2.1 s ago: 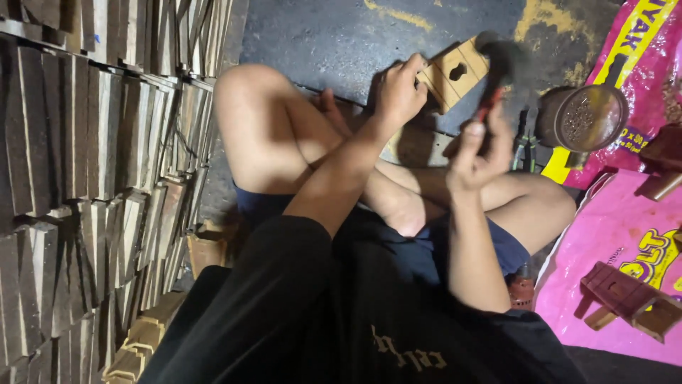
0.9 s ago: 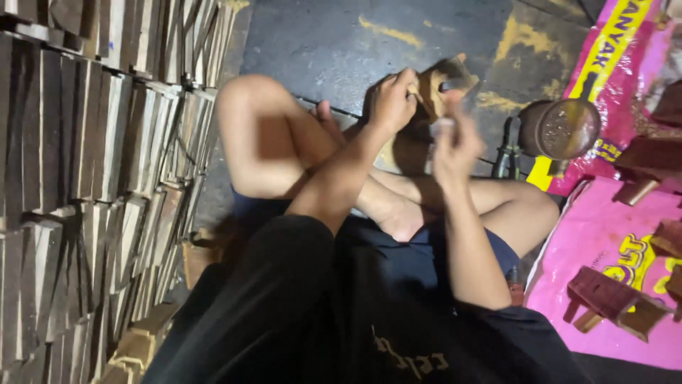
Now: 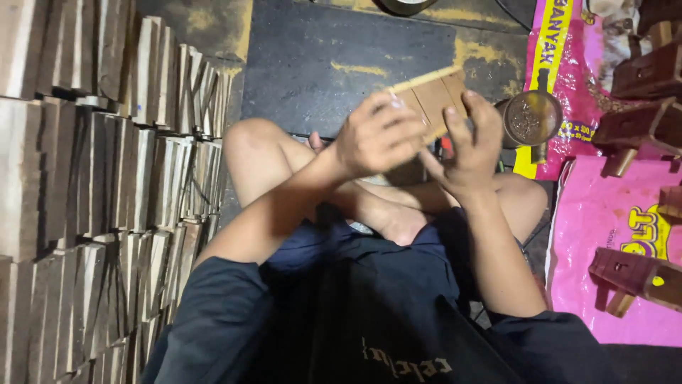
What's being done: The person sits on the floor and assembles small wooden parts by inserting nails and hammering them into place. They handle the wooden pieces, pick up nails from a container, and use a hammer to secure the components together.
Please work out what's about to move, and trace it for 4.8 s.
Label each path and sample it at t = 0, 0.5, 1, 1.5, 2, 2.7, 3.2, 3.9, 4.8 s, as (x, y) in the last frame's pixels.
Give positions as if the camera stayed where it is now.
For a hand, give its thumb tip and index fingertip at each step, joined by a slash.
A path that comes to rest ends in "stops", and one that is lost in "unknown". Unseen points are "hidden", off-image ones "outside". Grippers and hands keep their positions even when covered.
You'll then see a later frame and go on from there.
assembled wooden box with keyhole: (428, 109) (462, 140) (445, 174) (425, 185) (435, 160) (401, 159) (427, 170) (390, 177) outside
left hand: (427, 138)/(417, 144) (451, 212)/(433, 116) (446, 214)/(444, 157) (436, 227)/(405, 134) (446, 187)/(426, 110) (389, 100)/(400, 102) (436, 219)/(425, 125) (386, 206)/(386, 151) outside
right hand: (414, 144)/(445, 108) (435, 151)/(478, 153) (427, 198)/(460, 137) (422, 227)/(460, 153) (522, 153)/(470, 95) (474, 145)/(481, 103) (417, 199)/(496, 133) (415, 200)/(466, 110) (407, 132)/(410, 105)

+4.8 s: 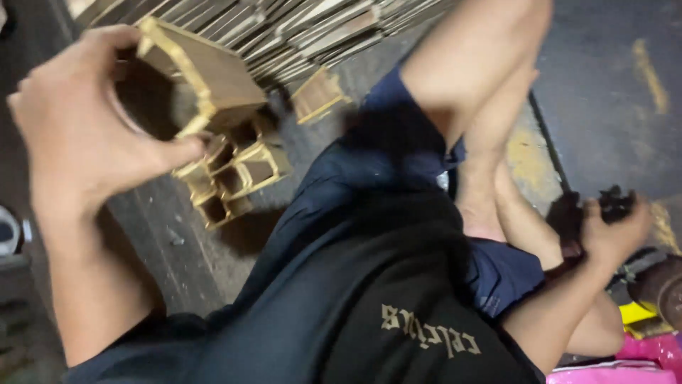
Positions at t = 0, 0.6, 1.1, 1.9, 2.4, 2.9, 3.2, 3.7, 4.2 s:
assembled wooden box with keyhole: (192, 85) (94, 90) (153, 105) hidden hidden hidden hidden hidden hidden
assembled wooden box: (318, 96) (318, 96) (318, 96) (318, 96) (318, 96) (324, 98) (279, 109) (321, 107) hidden
left hand: (211, 129)/(132, 30) (97, 125)/(46, 63) (151, 130)/(129, 89) (179, 56)/(174, 46) (293, 142)/(294, 146) (317, 115)/(326, 105) (275, 135)/(263, 130) (423, 153)/(433, 143) outside
right hand: (592, 204)/(633, 193) (599, 212)/(625, 205) (591, 207)/(627, 208) (617, 184)/(647, 174) (637, 314)/(642, 335) (620, 342)/(633, 351) (604, 327)/(630, 349) (582, 343)/(604, 369) outside

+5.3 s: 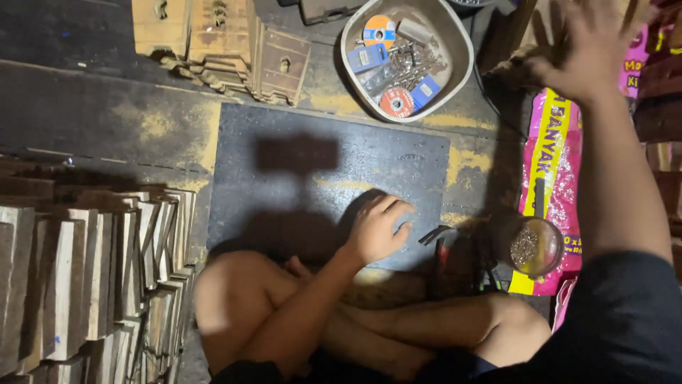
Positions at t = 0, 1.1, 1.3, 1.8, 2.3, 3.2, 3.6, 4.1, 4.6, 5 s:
plain notched wooden panel: hidden (598, 166) (559, 289) (493, 355) (464, 287) (372, 191) (373, 197) (378, 196) (359, 180) (391, 185)
plain notched wooden panel: hidden hidden hidden hidden hidden hidden hidden (551, 71) (394, 149) (400, 179)
plain notched wooden panel: hidden (616, 167) (565, 277) (505, 334) (489, 318) (594, 12) (608, 10) (574, 62) (405, 142) (487, 95)
left hand: (405, 224)/(410, 211) (454, 239)/(455, 218) (578, 344)/(572, 250) (450, 306)/(459, 243) (422, 239)/(451, 227) (358, 144)/(362, 132) (359, 151)/(362, 139) (360, 145)/(359, 131) (319, 145)/(336, 122) (380, 150)/(372, 129)
right hand: (537, 64)/outside (599, 202)/(621, 143) (550, 316)/(614, 251) outside outside/(562, 381) (570, 24)/(596, 24) (611, 22)/(652, 3) (566, 116)/(596, 57) (402, 177)/(411, 149) (418, 183)/(412, 150)

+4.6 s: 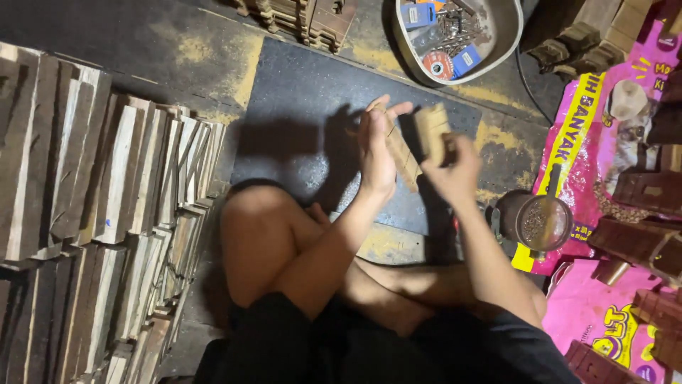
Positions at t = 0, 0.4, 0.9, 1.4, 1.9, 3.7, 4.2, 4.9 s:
plain notched wooden panel: (401, 151) (430, 163) (442, 150) (446, 156) outside (395, 162) (391, 157) (391, 157)
plain notched wooden panel: (430, 133) (438, 159) (440, 147) (438, 152) (556, 382) (382, 146) (373, 132) (373, 132)
plain notched wooden panel: (440, 130) (525, 99) (650, 53) hidden hidden hidden hidden hidden
left hand: (372, 112)/(387, 96) (421, 130)/(415, 111) (430, 172)/(434, 139) (431, 170)/(437, 164) (495, 318)/(510, 269) (388, 159)/(390, 123) (389, 84)/(379, 45) (380, 23)/(358, 15)
right hand: (430, 163)/(444, 137) (451, 165)/(448, 136) (644, 61)/(650, 68) (635, 89)/(641, 83) (449, 257)/(456, 241) unknown

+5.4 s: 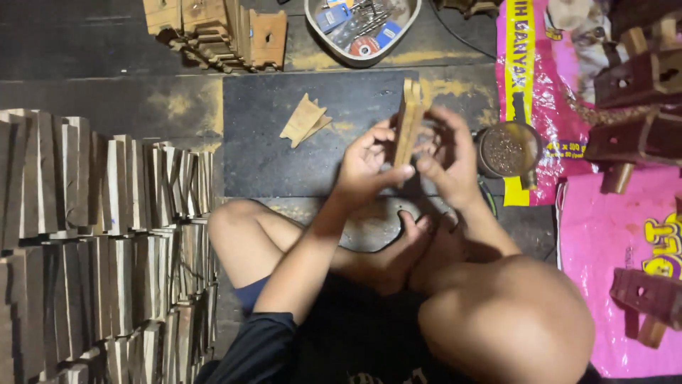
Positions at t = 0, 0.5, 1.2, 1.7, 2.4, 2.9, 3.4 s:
plain notched wooden panel: (303, 119) (303, 119) (303, 119) (313, 122) (377, 174) (366, 176) (378, 174)
grooved wooden panel with keyhole: (413, 128) (445, 185) (414, 154) (425, 160) (386, 155) (375, 159) (380, 155)
darker grooved wooden panel with hole: (404, 128) (437, 187) (278, 103) (260, 114) stops
left hand: (423, 173)/(405, 137) (428, 189)/(434, 144) (291, 127)/(269, 88) (313, 137)/(302, 118) (373, 176)/(361, 153) (362, 179)/(351, 151) (366, 176)/(357, 165)
right hand: (417, 166)/(433, 110) (433, 213)/(461, 152) (420, 173)/(427, 154) (434, 175)/(449, 157) (399, 173)/(410, 153) (390, 178)/(399, 157) (406, 177)/(410, 168)

